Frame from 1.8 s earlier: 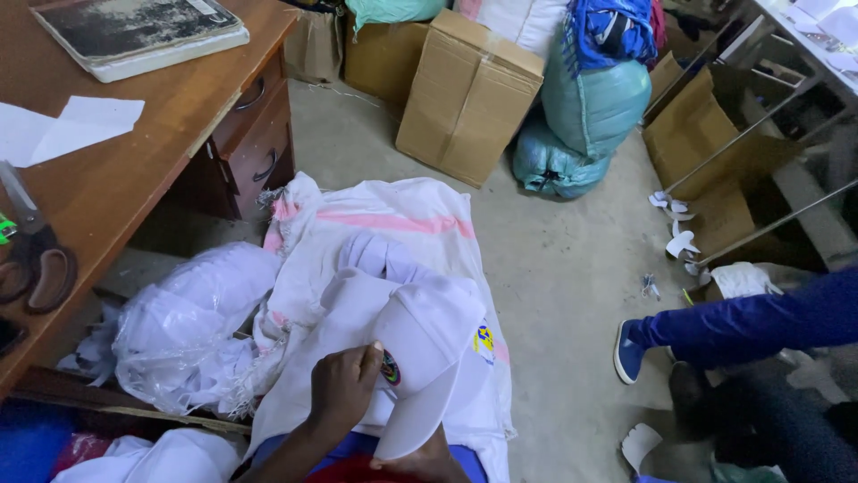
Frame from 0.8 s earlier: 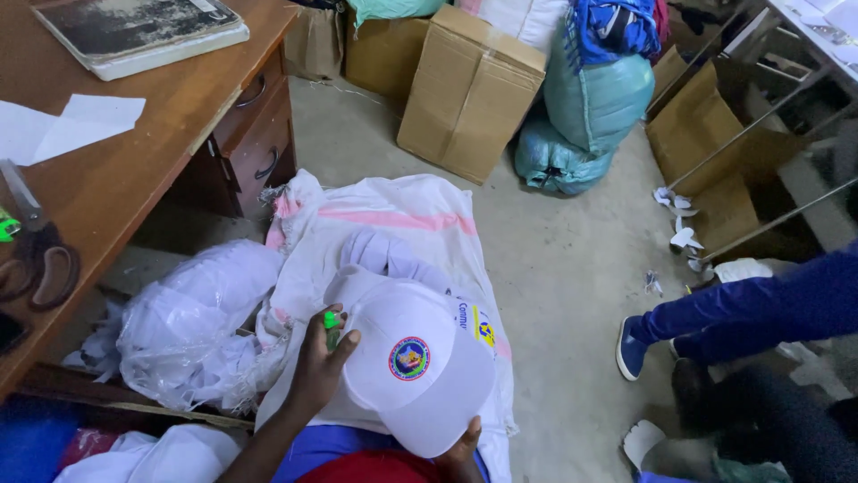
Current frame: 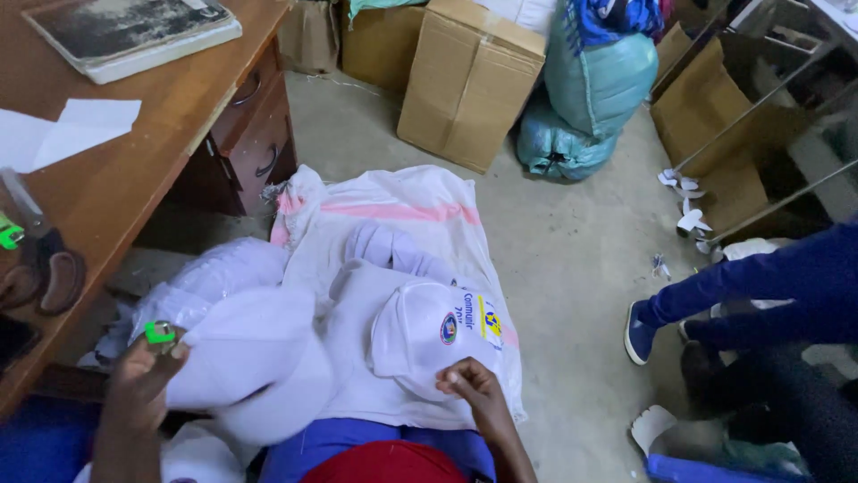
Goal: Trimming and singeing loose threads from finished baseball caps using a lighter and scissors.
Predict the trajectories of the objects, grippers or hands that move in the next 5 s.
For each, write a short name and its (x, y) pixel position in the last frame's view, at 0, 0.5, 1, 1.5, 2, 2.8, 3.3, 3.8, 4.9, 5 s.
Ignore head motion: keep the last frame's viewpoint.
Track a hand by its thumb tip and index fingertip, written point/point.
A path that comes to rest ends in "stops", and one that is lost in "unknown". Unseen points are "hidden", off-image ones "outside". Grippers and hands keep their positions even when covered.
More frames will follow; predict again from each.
white baseball cap with round logo: (252, 360) (370, 361) (331, 355) (104, 443) outside hidden hidden hidden hidden hidden
white baseball cap with round logo: (429, 335) (435, 323) (435, 323) (416, 329) (422, 343) (429, 349) (407, 347) (417, 329) (385, 347) (387, 347)
green lighter: (161, 333) (289, 323) (246, 356) (132, 335) outside (17, 238) stops
purple thread snips: hidden hidden hidden hidden outside (215, 357) (331, 358) (363, 342) (363, 361) (365, 358)
left hand: (180, 353)/(182, 336) (296, 331)/(309, 317) (270, 368)/(273, 352) unknown
right hand: (451, 376)/(446, 377) (411, 393)/(410, 384) (382, 401)/(379, 378) (465, 353)/(469, 349) (472, 364)/(494, 369) (489, 374)/(478, 355) (462, 374)/(432, 362) (442, 393)/(427, 351) (407, 390)/(406, 355) (407, 390)/(407, 354)

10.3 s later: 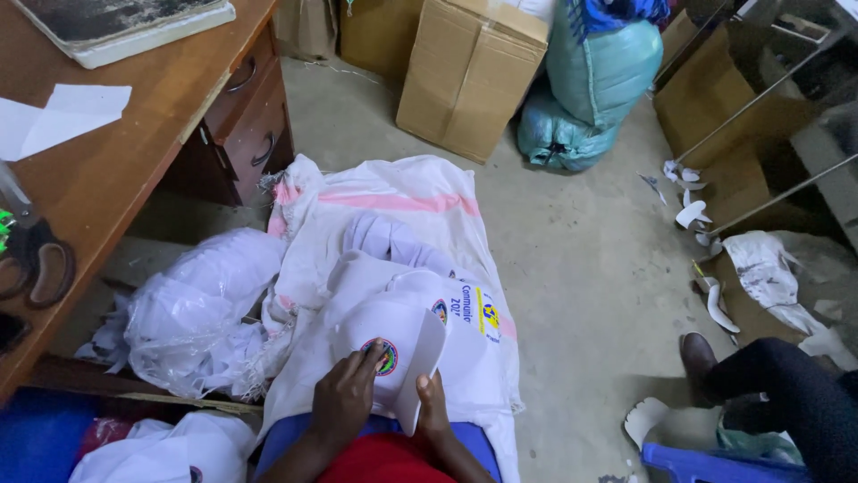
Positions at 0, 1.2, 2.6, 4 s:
purple thread snips: (370, 353) (368, 371) (362, 367) (366, 362)
left hand: (371, 372)/(377, 342) (367, 385)/(366, 357) (355, 379)/(369, 370) (365, 382)/(373, 359)
right hand: (422, 379)/(416, 351) (451, 354)/(439, 336) (449, 346)/(448, 337) (448, 350)/(440, 338)

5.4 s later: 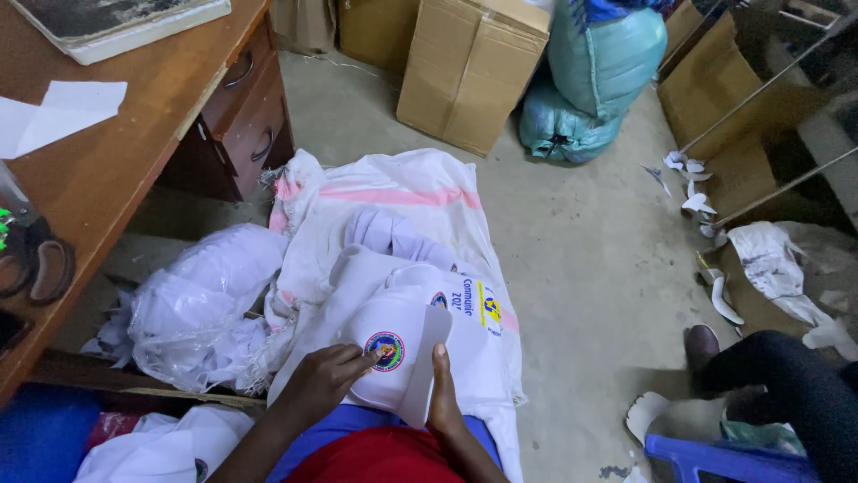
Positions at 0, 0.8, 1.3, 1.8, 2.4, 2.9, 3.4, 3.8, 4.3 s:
white baseball cap with round logo: (394, 353) (391, 355) (392, 356) (366, 348) (335, 354) (243, 383) (122, 422) stops
white baseball cap with round logo: (434, 293) (434, 293) (434, 293) (434, 293) (434, 293) (437, 317) (444, 339) (455, 370) (451, 358)
purple thread snips: (370, 356) (369, 359) (355, 359) (283, 332) (269, 319) (327, 312) (374, 307) (395, 330) (397, 322)
left hand: (361, 374)/(378, 355) (359, 376)/(377, 358) (360, 374)/(367, 344) (308, 315)/(315, 289) (284, 323)/(289, 312) (183, 401)/(192, 379) (386, 305)/(389, 290) (405, 329)/(415, 317) (401, 326)/(412, 307)
right hand: (440, 349)/(437, 335) (438, 352)/(425, 334) (439, 358)/(429, 343) (379, 439)/(388, 352) (367, 410)/(342, 384) (466, 348)/(486, 335) (465, 368)/(498, 355) (481, 410)/(505, 423) (447, 370)/(445, 324)

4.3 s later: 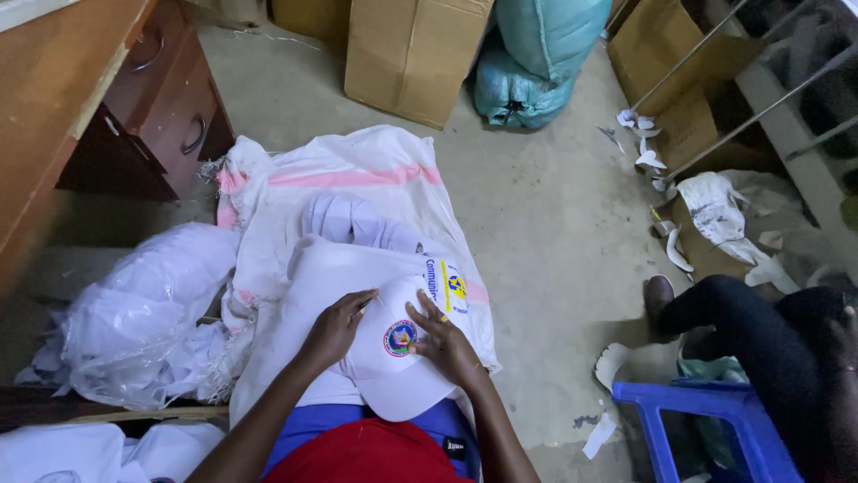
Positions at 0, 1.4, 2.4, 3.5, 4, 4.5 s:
purple thread snips: (359, 310) (342, 330) (377, 358) (374, 343) (344, 328) (337, 320)
left hand: (364, 314)/(373, 293) (361, 329)/(362, 329) (369, 358)/(383, 342) (371, 346)/(377, 344) (363, 335)/(342, 307) (351, 321)/(349, 326)
right hand: (414, 353)/(409, 307) (428, 318)/(426, 322) (408, 345)/(415, 317) (406, 342)/(415, 319) (446, 349)/(465, 348) (417, 382)/(425, 400)

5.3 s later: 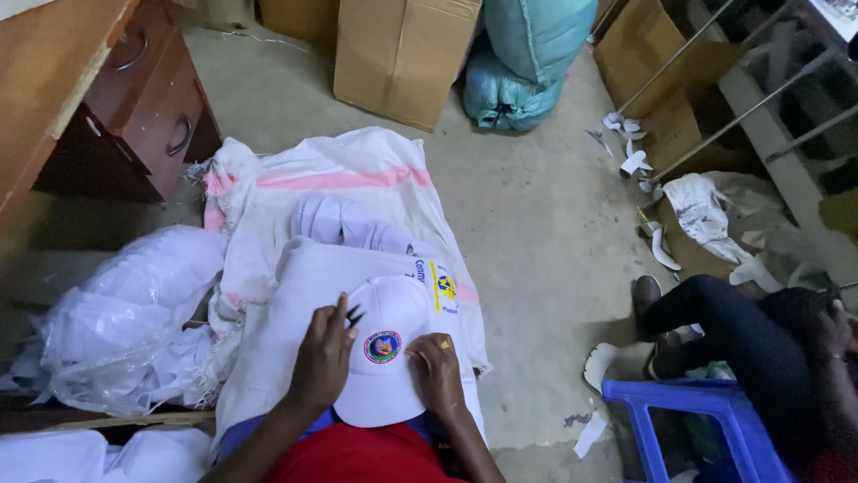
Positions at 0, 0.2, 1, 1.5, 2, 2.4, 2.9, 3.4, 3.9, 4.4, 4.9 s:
purple thread snips: (351, 318) (381, 350) (377, 347) (373, 354) stops
left hand: (352, 335)/(344, 298) (376, 369)/(381, 339) (373, 359)/(379, 336) (367, 369)/(371, 350) (356, 378)/(371, 357) (362, 373)/(369, 353) (357, 378)/(374, 355) (369, 373)/(381, 357) (352, 373)/(367, 351) (356, 375)/(370, 351) (371, 373)/(381, 352)
right hand: (410, 359)/(409, 354) (412, 364)/(412, 363) (411, 367)/(408, 363) (401, 368)/(399, 363) (409, 374)/(408, 365) (396, 371)/(404, 367) (402, 369)/(404, 363) (406, 373)/(406, 374) (402, 370)/(405, 364) (400, 364)/(403, 357) (401, 365)/(404, 366)

